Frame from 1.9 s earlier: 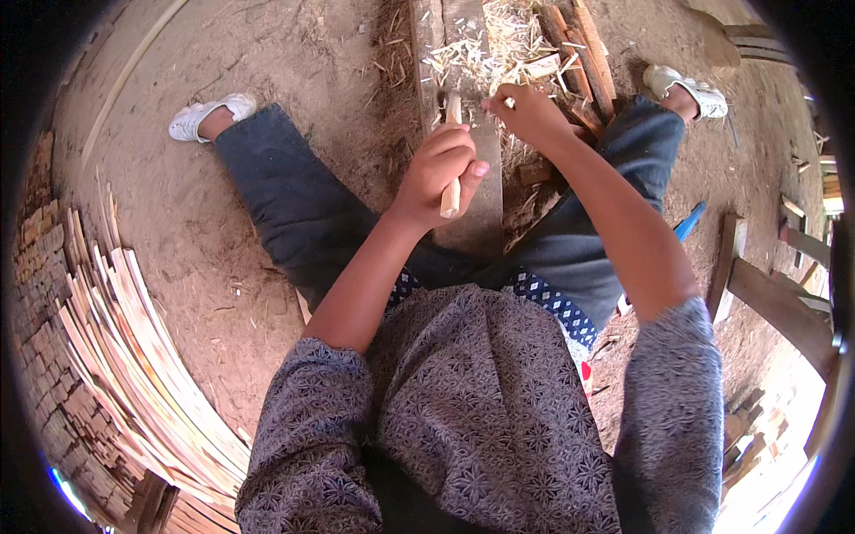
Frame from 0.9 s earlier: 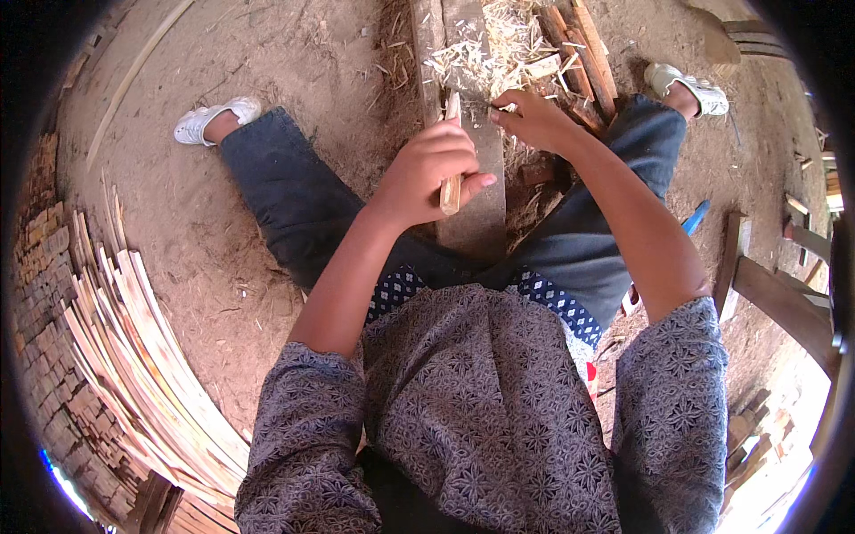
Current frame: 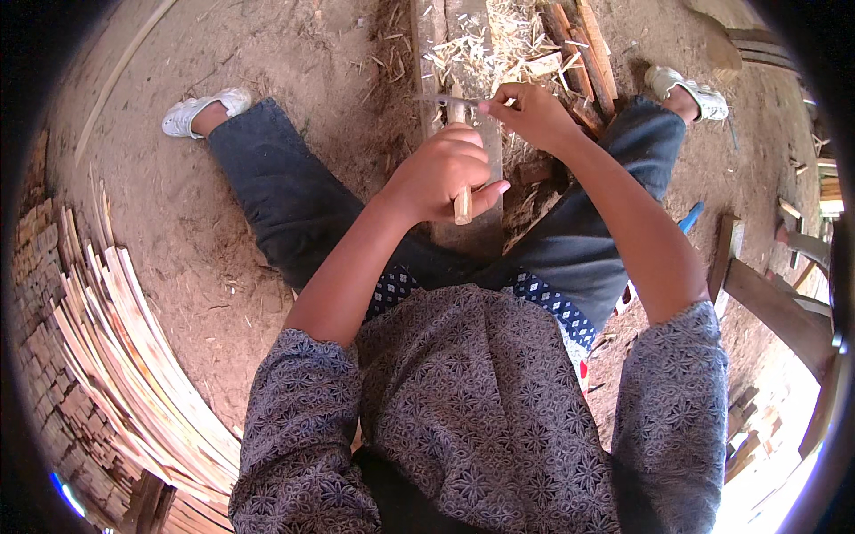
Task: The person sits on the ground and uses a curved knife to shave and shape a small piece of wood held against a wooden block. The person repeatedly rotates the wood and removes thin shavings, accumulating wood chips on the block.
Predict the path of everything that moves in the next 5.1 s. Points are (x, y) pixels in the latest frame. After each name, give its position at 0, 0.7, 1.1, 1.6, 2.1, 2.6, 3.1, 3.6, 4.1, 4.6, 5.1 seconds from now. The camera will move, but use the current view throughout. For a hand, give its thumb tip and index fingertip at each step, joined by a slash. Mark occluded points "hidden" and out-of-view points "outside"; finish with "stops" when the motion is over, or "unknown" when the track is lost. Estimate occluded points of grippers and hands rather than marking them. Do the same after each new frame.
small pale wooden stick: (460, 155) (459, 147) (470, 143) (450, 150) (434, 157) (430, 86) (439, 79) (468, 70) (456, 151) (567, 140) (565, 338)
curved knife with wooden handle: (474, 101) (479, 90) (489, 89) (483, 96) (461, 102) (478, 95) (483, 113) (491, 104) (539, 68) (646, 58) (682, 127)
left hand: (502, 186)/(463, 187) (499, 174)/(461, 179) (507, 173)/(470, 176) (485, 161)/(454, 174) (481, 140)/(446, 152) (442, 54)/(433, 84) (445, 37)/(444, 73) (485, 35)/(477, 69) (428, 243)/(409, 143) (571, 152)/(574, 37) (631, 351)/(653, 235)
right hand: (482, 107)/(500, 112) (479, 95)/(499, 97) (494, 96)/(505, 97) (481, 105)/(492, 104) (467, 108)/(484, 116) (481, 106)/(486, 108) (484, 135)/(488, 121) (490, 127)/(497, 115) (496, 83)/(499, 75) (550, 128)/(574, 72) (548, 285)/(579, 165)

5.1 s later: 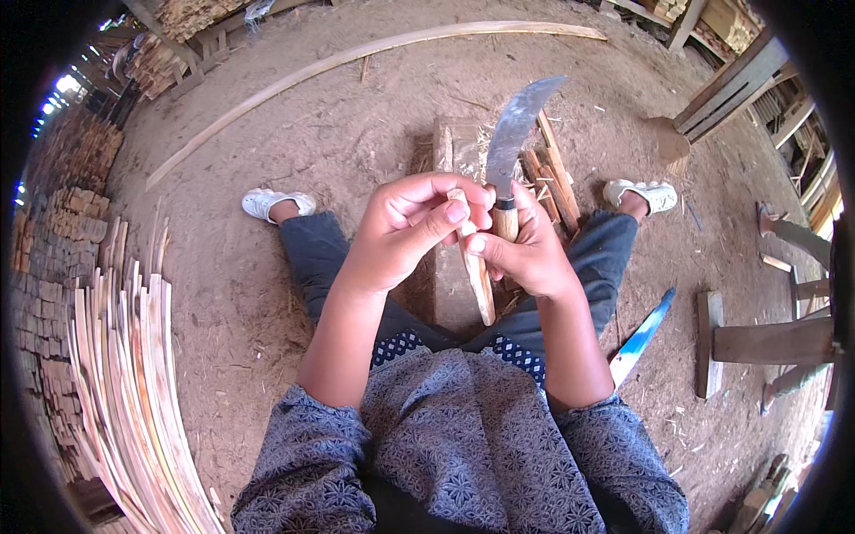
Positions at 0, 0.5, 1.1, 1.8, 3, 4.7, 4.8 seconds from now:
small pale wooden stick: (473, 259) (469, 220) (486, 219) (461, 267) (478, 200) (457, 226) (457, 225)
curved knife with wooden handle: (502, 171) (525, 164) (549, 172) (487, 179) (515, 161) (467, 219) (467, 217)
left hand: (463, 207)/(481, 196) (469, 210)/(477, 185) (485, 226)/(479, 203) (445, 193)/(468, 191) (394, 411)/(347, 386) (454, 252)/(460, 238) (454, 254)/(461, 238)
right hand: (466, 244)/(471, 198) (465, 228)/(494, 192) (470, 222)/(513, 193) (455, 230)/(465, 210) (489, 180)/(502, 178) (471, 229)/(475, 222) (470, 227)/(474, 221)

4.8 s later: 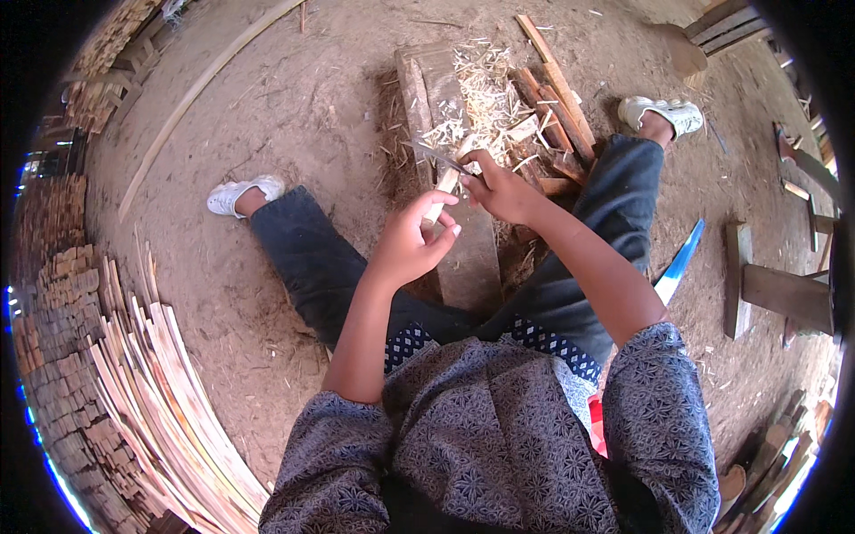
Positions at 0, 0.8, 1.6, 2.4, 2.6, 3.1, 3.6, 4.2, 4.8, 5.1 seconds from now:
small pale wooden stick: (445, 186) (438, 187) (441, 199) (444, 184) (433, 177) (430, 179) (431, 178) (429, 179) (437, 180) (427, 177)
curved knife with wooden handle: (457, 167) (439, 174) (467, 180) (466, 163) (461, 145) (461, 182) (441, 168) (468, 149) (458, 150) (463, 173)
left hand: (448, 224)/(454, 201) (487, 242)/(465, 237) (486, 243)/(472, 245) (500, 216)/(481, 230) (479, 205)/(464, 220) (466, 210)/(455, 222) (461, 194)/(450, 210) (464, 202)/(454, 216) (479, 206)/(459, 220) (465, 203)/(448, 220)
right hand: (463, 180)/(466, 169) (451, 185)/(448, 176) (477, 181)/(489, 174) (475, 164)/(487, 162) (467, 149)/(481, 147) (469, 185)/(484, 180) (451, 170)/(462, 167) (474, 156)/(487, 156) (463, 156)/(476, 152) (470, 173)/(485, 172)

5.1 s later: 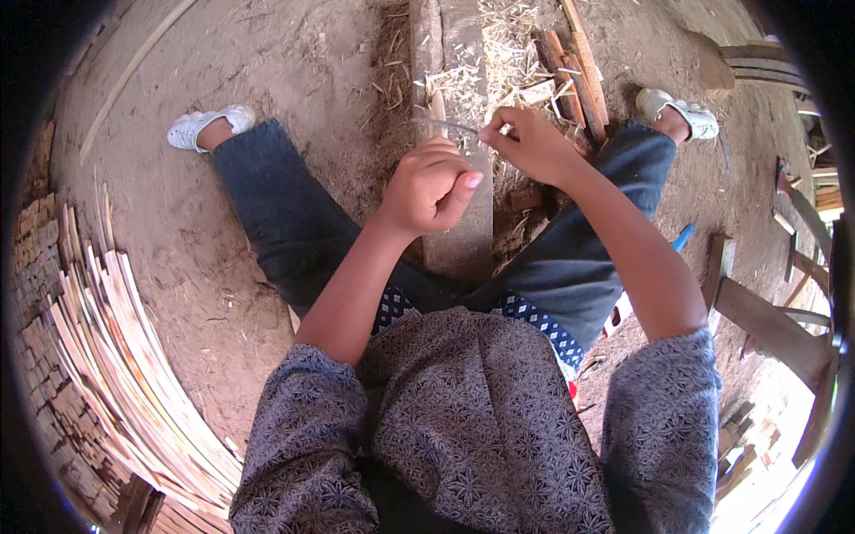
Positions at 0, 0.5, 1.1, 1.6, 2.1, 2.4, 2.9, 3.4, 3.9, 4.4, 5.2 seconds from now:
curved knife with wooden handle: (472, 131) (470, 101) (483, 126) (457, 110) (458, 94) (479, 123) (471, 129) (474, 131) (466, 97) (506, 139) (494, 146)
left hand: (482, 170)/(456, 186) (496, 170)/(471, 184) (510, 189)/(476, 193) (486, 158)/(454, 175) (489, 162)/(456, 180) (495, 187)/(461, 188) (495, 200)/(472, 200) (494, 187)/(464, 186) (494, 177)/(462, 179) (517, 219)/(468, 206) (505, 224)/(476, 214)
right hand: (482, 132)/(496, 135) (472, 110)/(485, 111) (491, 130)/(504, 129) (462, 116)/(481, 114) (461, 105)/(471, 106) (486, 126)/(500, 131) (481, 133)/(491, 133) (490, 152)/(486, 133) (484, 107)/(484, 102) (521, 149)/(517, 151) (510, 158)/(509, 151)

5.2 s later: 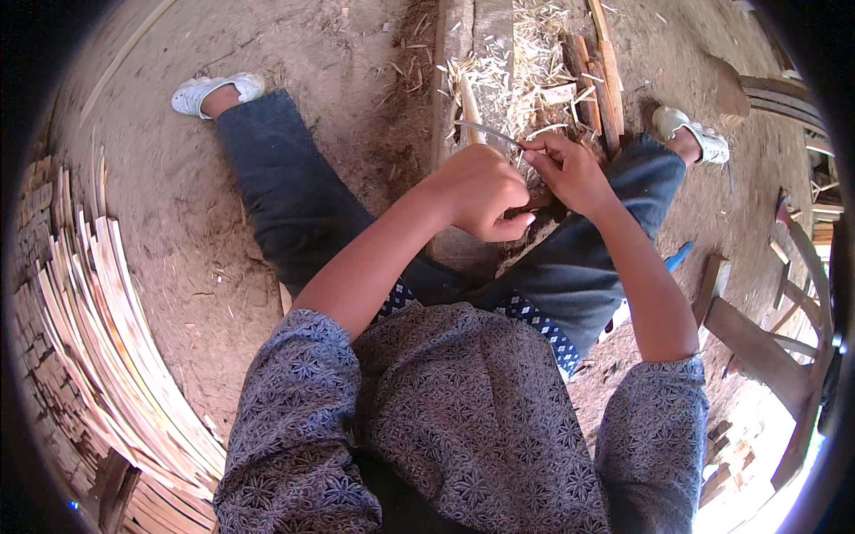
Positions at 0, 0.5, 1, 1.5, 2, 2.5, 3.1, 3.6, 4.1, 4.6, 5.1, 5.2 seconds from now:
small pale wooden stick: (474, 123) (473, 96) (422, 40) (397, 48) (402, 98) (476, 69) (454, 40) (459, 47) (479, 57) (487, 72) (481, 80) (484, 83)
curved knife with wooden handle: (513, 142) (517, 79) (513, 148) (517, 152) (520, 129) (517, 71) (487, 40) (498, 47) (531, 133) (496, 143) (522, 105) (549, 82)
left hand: (519, 221)/(490, 208) (485, 104)/(449, 133) outside (360, 25)/(347, 19) (368, 146)/(375, 142) (455, 102)/(443, 76) outside (461, 2)/outside (487, 2)/(455, 1) (486, 31)/(469, 27) (473, 43)/(476, 34) (477, 44)/(481, 36)
right hand: (528, 156)/(527, 148) (521, 91)/(520, 92) (516, 165)/(512, 154) (521, 168)/(514, 154) (492, 143)/(494, 138) (472, 96)/(493, 82) (446, 70)/(467, 53) (475, 69)/(481, 60) (532, 166)/(537, 130) (501, 188)/(506, 152) (521, 160)/(537, 115) (535, 152)/(558, 102)

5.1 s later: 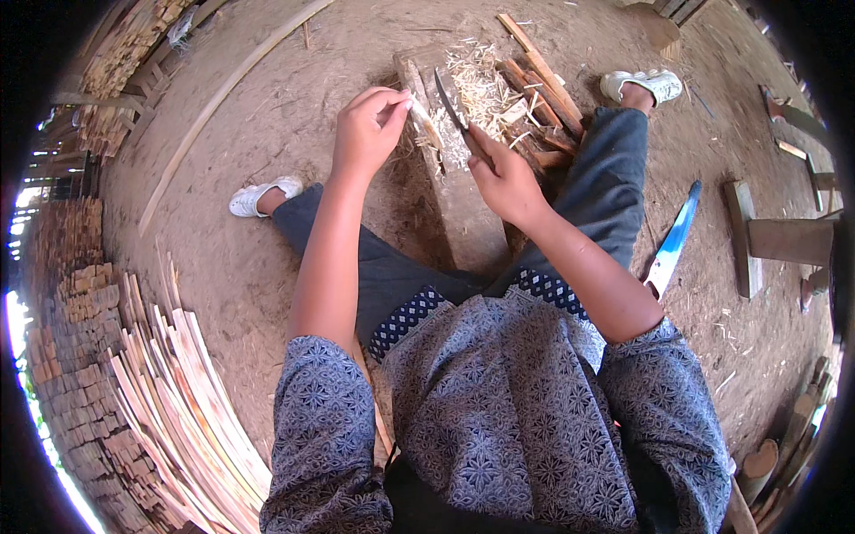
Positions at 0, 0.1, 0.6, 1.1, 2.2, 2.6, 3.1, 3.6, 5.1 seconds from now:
curved knife with wooden handle: (460, 125) (458, 101) (464, 164) (455, 105) (462, 70) (446, 117) (459, 66) (441, 112) (453, 115)
right hand: (475, 161)/(476, 128) (472, 148)/(474, 110) (475, 190)/(476, 164) (466, 139)/(467, 107) (468, 121)/(465, 92) (466, 137)/(461, 108) (460, 125)/(460, 85) (458, 134)/(453, 96) (467, 144)/(463, 110)

